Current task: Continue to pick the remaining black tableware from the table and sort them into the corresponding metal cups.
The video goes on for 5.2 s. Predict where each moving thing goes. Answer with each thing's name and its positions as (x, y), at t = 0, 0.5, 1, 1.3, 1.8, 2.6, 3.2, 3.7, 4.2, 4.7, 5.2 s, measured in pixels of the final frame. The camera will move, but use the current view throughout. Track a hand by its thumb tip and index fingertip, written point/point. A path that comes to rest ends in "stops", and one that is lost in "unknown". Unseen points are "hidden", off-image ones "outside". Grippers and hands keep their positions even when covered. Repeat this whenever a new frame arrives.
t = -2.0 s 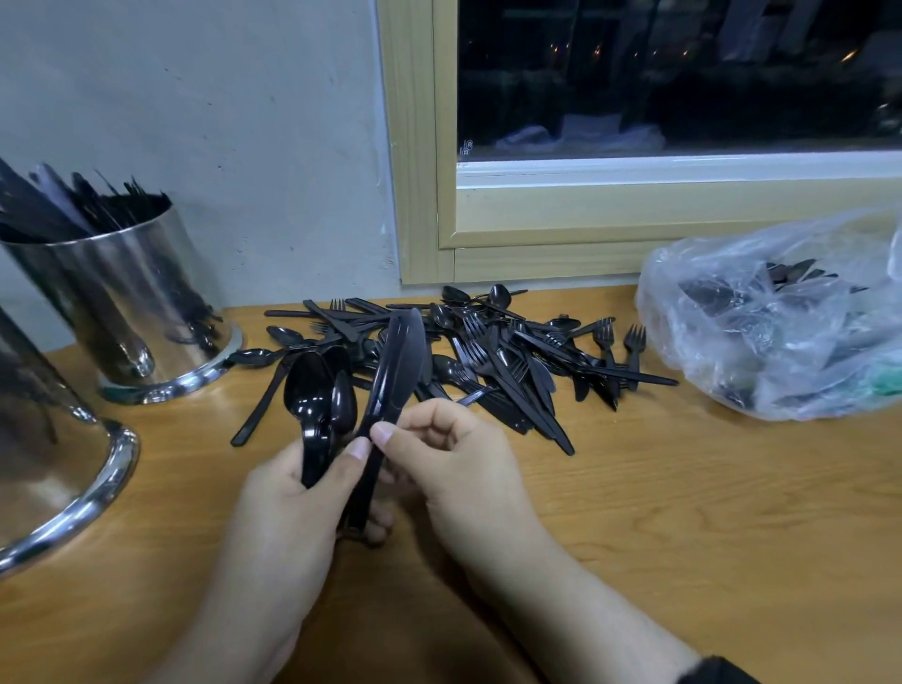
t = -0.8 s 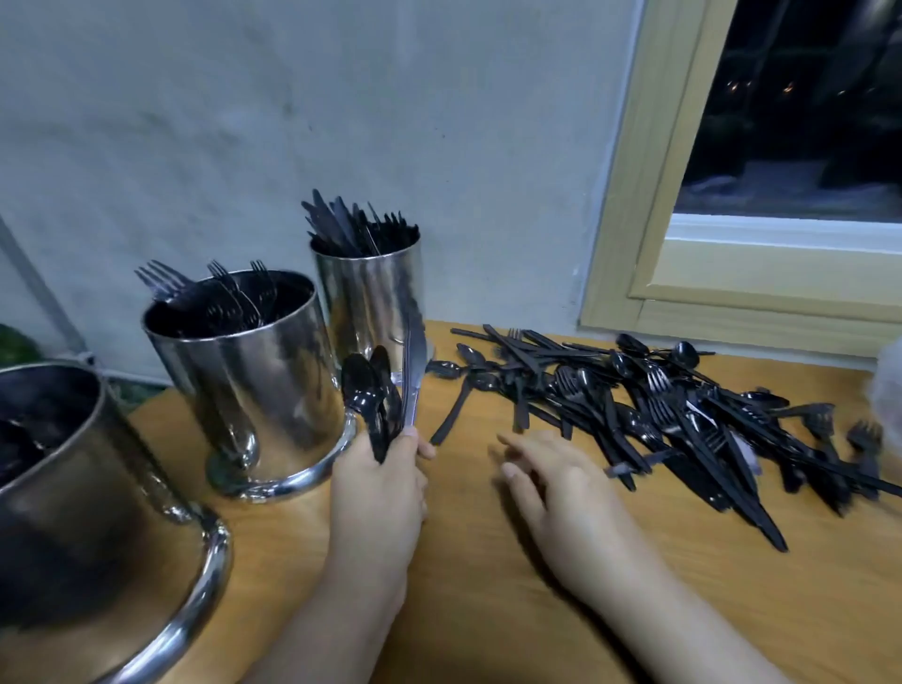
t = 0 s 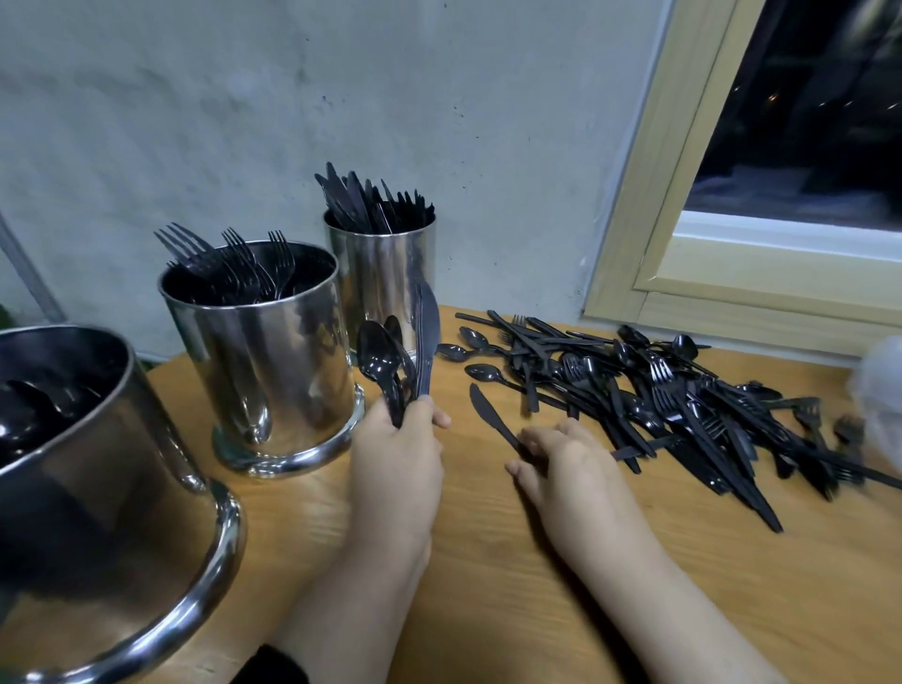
bunch of black plastic spoons: (386, 371) (402, 386) (448, 394) (442, 393) (437, 391) (455, 404) (448, 408) (441, 414) (483, 406) (520, 415) (410, 379)
bunch of black plastic knives: (424, 360) (439, 373) (488, 385) (485, 385) (475, 375) (489, 393) (485, 399) (486, 403) (535, 392) (596, 411) (527, 324)
black plastic knife: (502, 426) (513, 404) (480, 372) hidden hidden hidden hidden hidden hidden hidden hidden
black plastic knife: hidden hidden hidden hidden hidden (527, 396) (494, 399) (481, 396) hidden hidden hidden
left hand: (422, 405)/(438, 422) (441, 418)/(457, 418) (484, 421)/(502, 413) (473, 418)/(491, 436) (472, 409)/(488, 439) (492, 426)/(506, 424) (493, 424)/(512, 424) (491, 417)/(514, 423) (519, 427)/(531, 445) (563, 447)/(563, 479) (451, 374)/(489, 410)
right hand: (510, 458)/(520, 444) (540, 447)/(528, 434) (506, 427)/(501, 427) (526, 410)/(519, 412) (531, 401)/(524, 405) (547, 467)/(545, 441) (524, 454)/(515, 450) (513, 457)/(505, 423) (560, 430)/(556, 410) (615, 386)/(592, 395) (553, 268)/(535, 293)

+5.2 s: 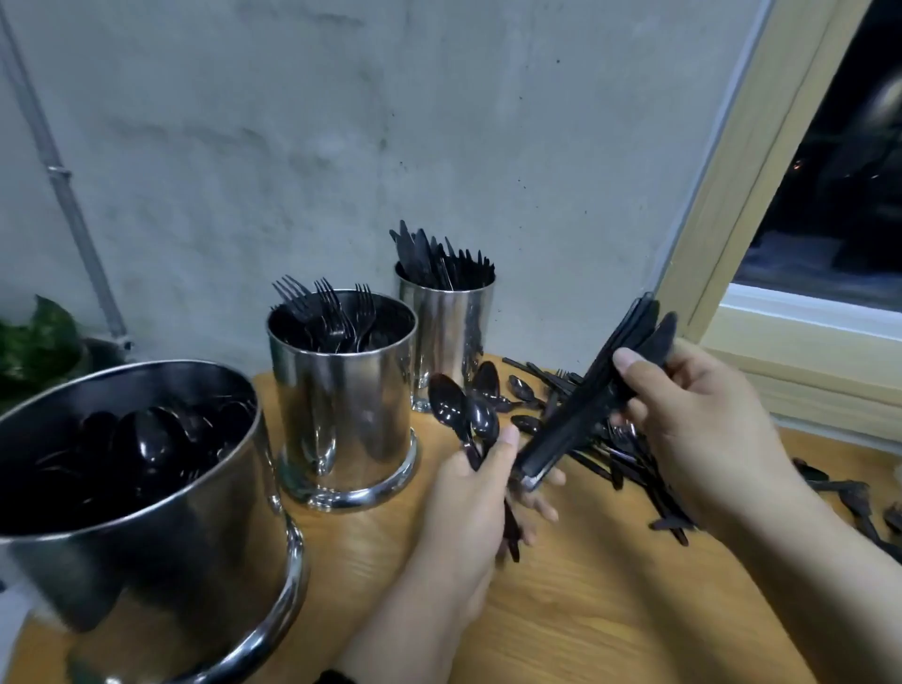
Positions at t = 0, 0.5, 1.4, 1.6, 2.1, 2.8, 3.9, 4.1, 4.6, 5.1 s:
bunch of black plastic spoons: (472, 430) (443, 408) (443, 385) (326, 245) (186, 360) hidden hidden hidden hidden hidden
bunch of black plastic knives: (595, 392) (480, 202) hidden hidden hidden hidden hidden hidden hidden hidden
pile of black plastic cutlery: (634, 454) (634, 454) (634, 454) (634, 454) (634, 454) (634, 454) (669, 494) (664, 497) (672, 535) (698, 580)
black plastic fork: hidden hidden hidden hidden hidden hidden (632, 551) (623, 541) (606, 577) (619, 649)
left hand: (513, 430)/(546, 467) (477, 416)/(491, 444) (532, 442)/(499, 478) (375, 347)/(346, 288) outside/(71, 297) (603, 522)/(560, 454) (622, 389)/(583, 371) (639, 396)/(599, 374) (679, 435)/(643, 417) (628, 526)/(617, 472)
right hand: (623, 345)/(603, 364) (481, 173)/(476, 181) (373, 383)/(374, 360) (242, 196)/(279, 195) (92, 357)/(152, 310) (774, 570)/(774, 549) (733, 415)/(725, 410) (701, 407)/(697, 401) (698, 447)/(686, 439) (810, 558)/(780, 533)

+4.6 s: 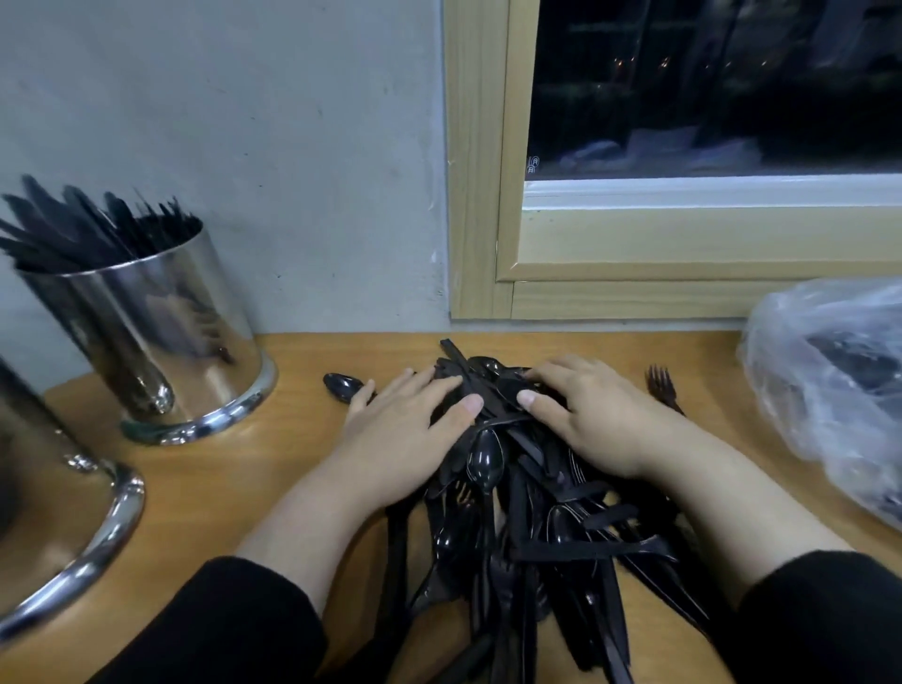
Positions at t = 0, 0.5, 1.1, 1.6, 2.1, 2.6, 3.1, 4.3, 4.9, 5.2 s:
pile of black plastic cutlery: (521, 501) (515, 596) (577, 573) stops
black plastic fork: (423, 599) outside outside outside outside outside hidden hidden hidden hidden
left hand: (478, 393)/(467, 369) (360, 578)/(366, 485) outside outside outside outside outside outside outside outside
right hand: (521, 395)/(521, 382) (612, 542)/(592, 501) outside outside outside outside outside outside outside outside

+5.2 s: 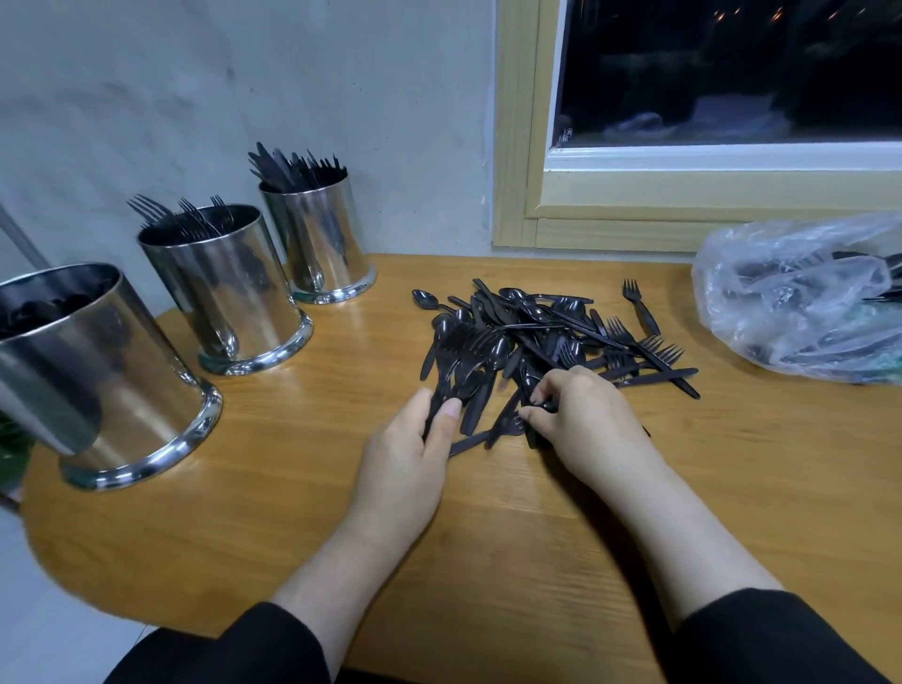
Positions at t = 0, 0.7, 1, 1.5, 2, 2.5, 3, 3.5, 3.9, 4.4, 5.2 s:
bunch of black plastic forks: (454, 371) (469, 386) (453, 374) (428, 368) (425, 371) (467, 366) (444, 370) (452, 369) (446, 371) (466, 363) (472, 364)
black plastic fork: (486, 436) (497, 419) (483, 389) hidden hidden hidden hidden hidden hidden hidden hidden
black plastic fork: hidden hidden hidden hidden (544, 387) (498, 419) hidden hidden hidden hidden hidden
black plastic fork: hidden hidden hidden hidden hidden hidden (587, 392) (573, 383) (489, 408) hidden hidden
black plastic fork: hidden hidden hidden hidden hidden hidden hidden hidden hidden (624, 357) (626, 381)
left hand: (454, 400)/(436, 442) (466, 416)/(471, 442) (457, 403)/(466, 419) (438, 388)/(444, 420) (440, 388)/(440, 421) (503, 387)/(517, 402) (487, 384)/(487, 409) (486, 386)/(504, 396) (493, 382)/(505, 403) (507, 383)/(519, 374) (516, 385)/(526, 386)
right hand: (518, 407)/(536, 408) (533, 384)/(539, 384) (521, 346)/(518, 348) (489, 412)/(501, 418) (548, 407)/(547, 406) (507, 420)/(529, 420) (615, 414)/(630, 415) (631, 392)/(645, 411) (499, 441)/(514, 448) (616, 371)/(617, 342) (630, 364)/(626, 351)

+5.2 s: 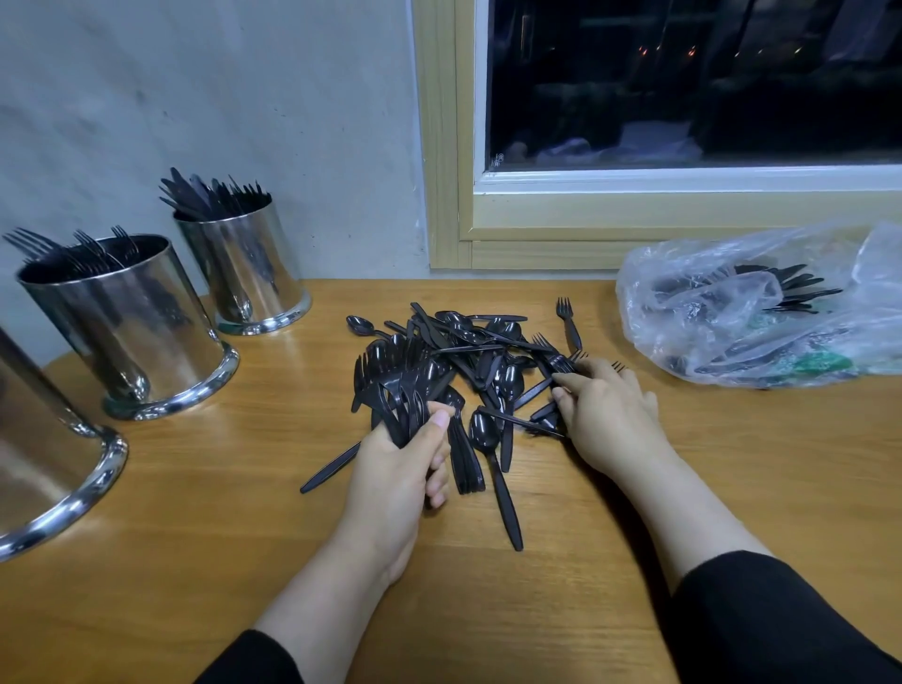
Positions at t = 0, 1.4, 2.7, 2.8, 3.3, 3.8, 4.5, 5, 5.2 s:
bunch of black plastic forks: (396, 395) (433, 406) (417, 404) (416, 405) (417, 408) (415, 406) (401, 404) (384, 407) (376, 404)
black plastic fork: (557, 399) (467, 411) hidden hidden hidden hidden hidden hidden hidden
black plastic fork: hidden (600, 385) (599, 364) (615, 363) (452, 457) hidden hidden hidden hidden
black plastic fork: hidden hidden (608, 433) (608, 433) (608, 433) (602, 438) (571, 403) (421, 421) hidden
black plastic fork: hidden hidden (542, 433) (542, 433) (542, 433) (542, 433) (542, 433) (523, 430) (517, 429)
left hand: (441, 414)/(452, 414) (467, 420)/(480, 435) (455, 411)/(448, 460) (451, 408)/(457, 440) (458, 418)/(473, 454) (460, 420)/(454, 464) (449, 412)/(452, 455) (427, 401)/(442, 436) (412, 398)/(435, 432)
right hand: (559, 383)/(556, 369) (503, 370)/(486, 364) (663, 322)/(655, 310) (676, 313)/(668, 298) (480, 382)/(472, 364) (624, 445)/(606, 434) (593, 418)/(595, 418) (447, 421)/(445, 435) (536, 422)/(514, 401)

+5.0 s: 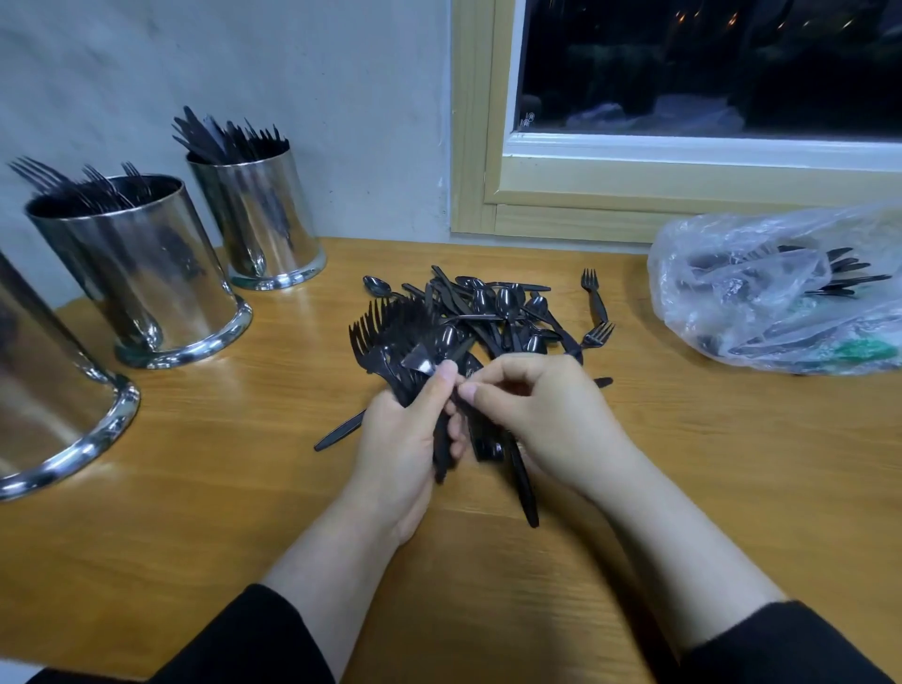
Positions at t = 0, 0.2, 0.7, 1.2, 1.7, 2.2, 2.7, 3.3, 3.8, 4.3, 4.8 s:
bunch of black plastic forks: (406, 367) (398, 363) (405, 360) (465, 322) (432, 295) (435, 299) (492, 310) (372, 300) (313, 306) (341, 305) (287, 290)
black plastic fork: (547, 400) (540, 399) (569, 352) (524, 350) hidden hidden hidden hidden hidden hidden hidden
black plastic fork: (581, 347) (581, 347) (581, 347) (581, 347) (581, 347) (559, 351) (518, 297) hidden hidden hidden hidden
black plastic fork: (595, 296) (595, 296) (595, 296) (595, 296) (595, 296) (595, 296) (595, 296) (586, 298) (553, 245) (371, 297) hidden
left hand: (451, 363)/(465, 400) (436, 359)/(458, 396) (454, 359)/(469, 404) (511, 325)/(514, 359) (465, 289)/(492, 325) (483, 308)/(492, 330) (515, 327)/(530, 326) (425, 311)/(426, 315) (373, 305)/(374, 286) (386, 275)/(402, 307) (322, 278)/(340, 295)
right hand: (471, 385)/(468, 400) (560, 394)/(538, 370) (568, 359)/(575, 368) (521, 344)/(524, 357) (601, 320)/(611, 311) (593, 325)/(603, 339) (543, 278)/(545, 290) (586, 316)/(594, 321) (576, 275)/(575, 284) (413, 322)/(414, 321) (475, 320)/(469, 302)

